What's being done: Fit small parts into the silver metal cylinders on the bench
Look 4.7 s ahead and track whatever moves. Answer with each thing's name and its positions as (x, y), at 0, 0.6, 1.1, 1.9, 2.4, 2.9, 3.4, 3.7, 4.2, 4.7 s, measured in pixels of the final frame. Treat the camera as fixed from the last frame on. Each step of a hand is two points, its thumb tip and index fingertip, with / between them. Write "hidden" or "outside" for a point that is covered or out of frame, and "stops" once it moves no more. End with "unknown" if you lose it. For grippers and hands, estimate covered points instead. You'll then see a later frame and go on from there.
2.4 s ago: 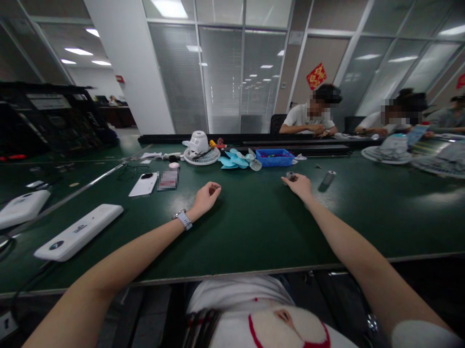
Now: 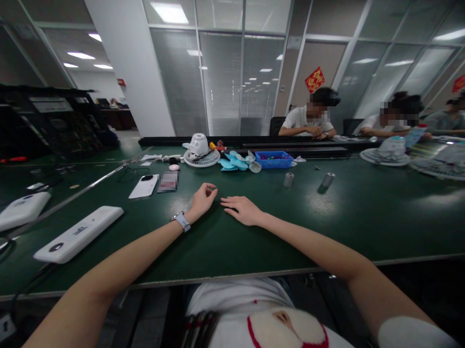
short silver metal cylinder: (288, 180) (288, 180) (288, 180) (288, 180) (288, 180) (289, 178) (289, 179) (276, 180) (235, 201) (236, 201)
left hand: (216, 190)/(214, 188) (218, 192)/(215, 189) (219, 193)/(216, 190) (219, 194)/(217, 191) (219, 194)/(217, 191) (219, 196)/(217, 191) (218, 196)/(217, 192) (220, 194)/(219, 190) (230, 195)/(232, 195) (230, 191)/(231, 192)
right hand: (225, 210)/(218, 206) (280, 173)/(274, 170) (290, 171)/(285, 170) (287, 175)/(286, 171) (287, 176)/(285, 173) (284, 180)/(290, 170) (282, 182)/(289, 179) (269, 183)/(274, 177) (228, 210)/(229, 198) (228, 210)/(229, 198)

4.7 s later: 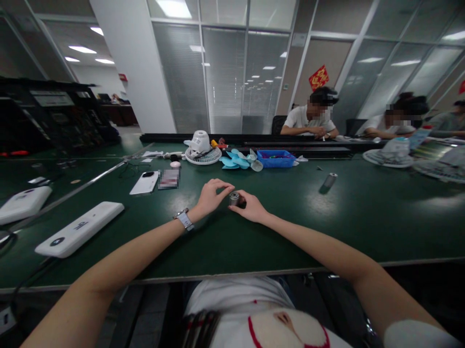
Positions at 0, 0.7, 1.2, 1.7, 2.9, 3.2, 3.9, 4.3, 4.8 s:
short silver metal cylinder: (237, 199) (297, 178) (294, 180) (294, 180) (294, 180) (294, 180) (294, 180) (296, 179) (272, 178)
tiny metal part: (234, 189) (225, 199) (225, 199) (228, 200) (293, 170) hidden hidden hidden hidden
left hand: (231, 189)/(233, 190) (223, 191)/(224, 192) (218, 188)/(218, 187) (218, 190)/(218, 188) (218, 190)/(218, 189) (218, 190)/(218, 189) (219, 190)/(219, 189) (219, 190)/(219, 188) (222, 189)/(222, 187)
right hand: (229, 208)/(231, 196) (290, 180)/(297, 175) (233, 204)/(229, 191) (237, 201)/(228, 199) (299, 173)/(293, 170) (295, 174)/(293, 170) (293, 176)/(296, 173) (292, 177)/(296, 172) (267, 180)/(271, 178)

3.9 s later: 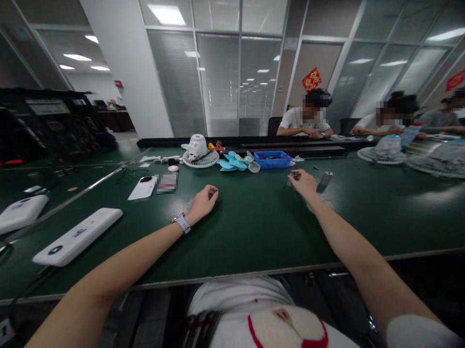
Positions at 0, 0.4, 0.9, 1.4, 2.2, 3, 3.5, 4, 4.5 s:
short silver metal cylinder: (291, 180) (293, 179) (270, 179) (241, 200) (281, 175) (288, 179) stops
left hand: (217, 193)/(217, 191) (217, 193)/(217, 191) (221, 192)/(221, 189) (237, 196)/(240, 194) (225, 201)/(225, 200) (212, 182)/(214, 188) (214, 183)/(214, 189) stops
right hand: (290, 176)/(293, 173) (289, 177)/(293, 172) (264, 181)/(269, 178) (233, 206)/(235, 199) (274, 177)/(277, 175) (225, 207)/(216, 206) (289, 172)/(283, 168) (291, 173)/(287, 171) (293, 172)/(289, 170)

